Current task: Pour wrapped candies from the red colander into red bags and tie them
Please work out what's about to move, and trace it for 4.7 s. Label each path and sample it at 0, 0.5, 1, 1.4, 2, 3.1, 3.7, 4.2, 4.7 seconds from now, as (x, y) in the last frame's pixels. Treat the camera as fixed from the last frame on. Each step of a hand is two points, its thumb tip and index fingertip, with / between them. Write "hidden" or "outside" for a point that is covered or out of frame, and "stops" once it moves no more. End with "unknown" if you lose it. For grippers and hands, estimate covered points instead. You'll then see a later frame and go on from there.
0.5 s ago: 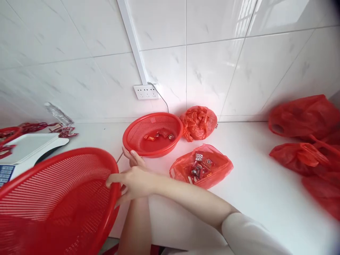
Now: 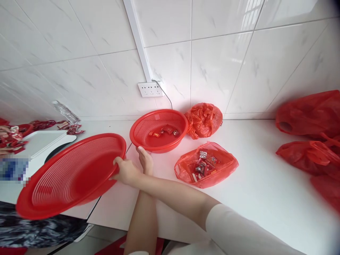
red plastic colander: (74, 175) (93, 152) stops
red plastic bag: (206, 165) (206, 165) (206, 162) (213, 150) hidden (205, 133) (206, 145) (212, 158) (211, 151)
right hand: (103, 182)/(110, 164) (118, 198)/(112, 178) (223, 151)/(225, 145) (233, 141)/(237, 144) (216, 155)/(211, 139) (210, 149)/(207, 133) (220, 147)/(217, 144) (203, 147)/(199, 151) (201, 146)/(204, 144)

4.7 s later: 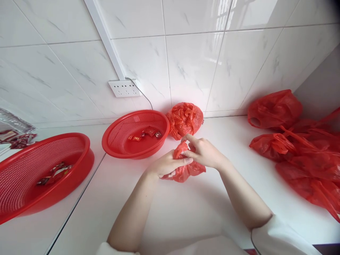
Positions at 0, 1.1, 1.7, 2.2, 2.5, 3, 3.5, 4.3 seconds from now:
red plastic bag: (185, 164) (175, 153) (177, 166) (175, 164) (173, 166) (183, 168) (185, 169) (193, 165)
left hand: (193, 159)/(192, 160) (172, 137)/(177, 138) (182, 150)/(188, 152) (172, 140)/(172, 145) (167, 137)/(172, 134) (175, 141)/(183, 138) (171, 147)/(175, 152) (175, 155)/(174, 152)
right hand: (181, 151)/(184, 148) (197, 168)/(198, 170) (184, 156)/(173, 136) (171, 159)/(172, 156) (172, 165)/(175, 159) (188, 141)/(192, 143) (195, 156)/(207, 164) (187, 175)/(186, 163)

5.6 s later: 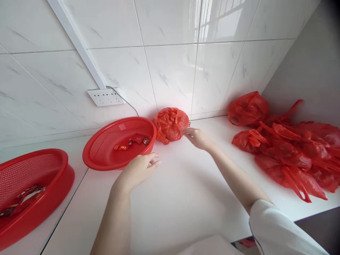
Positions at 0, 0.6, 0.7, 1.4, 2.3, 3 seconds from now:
red bag stuffed with bags: (171, 125) (175, 132) (175, 135) (178, 139) (189, 126) (192, 126)
red plastic bag: hidden hidden hidden hidden (163, 161) (169, 145)
left hand: (161, 160)/(160, 158) (168, 160)/(169, 147) (172, 158)/(173, 146) (176, 160)/(163, 143) (141, 160)/(144, 162) (157, 145)/(136, 134)
right hand: (185, 134)/(180, 135) (170, 127)/(170, 125) (170, 128)/(169, 126) (186, 119)/(185, 120) (183, 134)/(178, 134) (171, 136)/(171, 135)

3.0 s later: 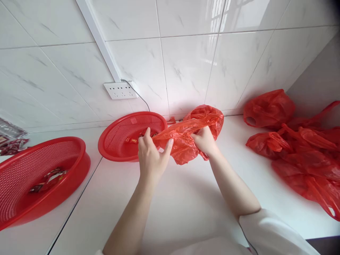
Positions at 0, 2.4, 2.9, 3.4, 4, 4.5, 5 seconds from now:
red plastic colander: (131, 136) (131, 136) (131, 136) (131, 136) (131, 136) (131, 136) (132, 124)
red plastic bag: (182, 142) (172, 167) (173, 175) (173, 190) (172, 182) (174, 180) (177, 182)
large red snack packet: hidden hidden hidden hidden (148, 135) (148, 135) (146, 119)
small dark red wrapped candy: hidden hidden hidden hidden (156, 139) (156, 139) (155, 127)
small orange-red wrapped candy: hidden (133, 143) (133, 143) (133, 143) (133, 143) (133, 143) (119, 120)
left hand: (170, 140)/(150, 128) (154, 179)/(152, 187) (166, 177)/(162, 173) (162, 195)/(177, 182) (159, 189)/(165, 170) (123, 155)/(133, 162) (126, 156)/(127, 153)

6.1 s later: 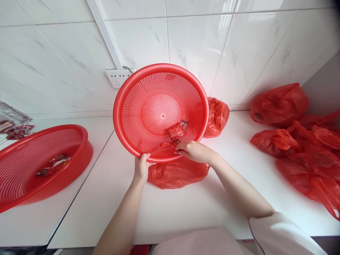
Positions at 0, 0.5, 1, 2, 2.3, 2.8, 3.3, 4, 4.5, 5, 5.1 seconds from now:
red plastic colander: (160, 113) (159, 112) (169, 111) (151, 107) (165, 109) (171, 110) (153, 109) (173, 119) (166, 117) (163, 118) (162, 117)
large red snack packet: (175, 132) (173, 132) (177, 132) (169, 128) (178, 130) (180, 132) (169, 130) (180, 139) (177, 148) (188, 136) (187, 137)
small dark red wrapped candy: (184, 125) (182, 124) (189, 127) (179, 121) (188, 123) (192, 125) (180, 121) (193, 133) (187, 130) hidden hidden
small orange-red wrapped candy: (165, 145) (165, 144) (169, 144) (161, 140) (170, 141) (175, 149) (180, 146) hidden hidden hidden hidden
small dark red wrapped candy: (177, 151) (177, 168) stops
small dark red wrapped candy: hidden (174, 142) (177, 142) (184, 152) (173, 180) stops
left hand: (150, 153)/(150, 149) (150, 153)/(150, 147) (154, 153)/(153, 145) (147, 151)/(145, 142) (156, 153)/(156, 145) (159, 154)/(159, 145) (150, 151)/(150, 146) (157, 154)/(159, 150) (153, 153)/(155, 149) stops
right hand: (180, 151)/(175, 154) (180, 157)/(179, 161) (176, 157)/(173, 145) (184, 154)/(186, 157) (177, 147)/(175, 143) (175, 153)/(174, 152) (179, 149)/(180, 146) (178, 159)/(175, 140) (177, 150)/(172, 149) (185, 133)/(182, 133) (184, 137)/(180, 134)

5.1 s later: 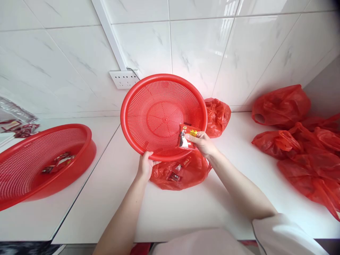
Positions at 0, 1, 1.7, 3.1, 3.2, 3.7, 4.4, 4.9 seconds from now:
red plastic colander: (44, 164) (44, 164) (44, 164) hidden hidden (141, 127) stops
red plastic colander: (164, 118) (175, 115) (150, 112) outside outside (21, 185) (3, 182) (3, 182)
large red snack packet: (189, 137) (183, 174) (183, 174) (183, 174) (183, 174) (183, 174) (183, 174) hidden
left hand: (153, 151)/(154, 149) (157, 154)/(158, 152) (146, 150)/(147, 147) unknown
right hand: (186, 136)/(182, 134) (184, 142)/(190, 130) (180, 156)/(171, 147) (100, 211)/(106, 184) (93, 211)/(101, 185) (74, 189)/(74, 170) (204, 164)/(199, 147) (234, 107)/(227, 102)

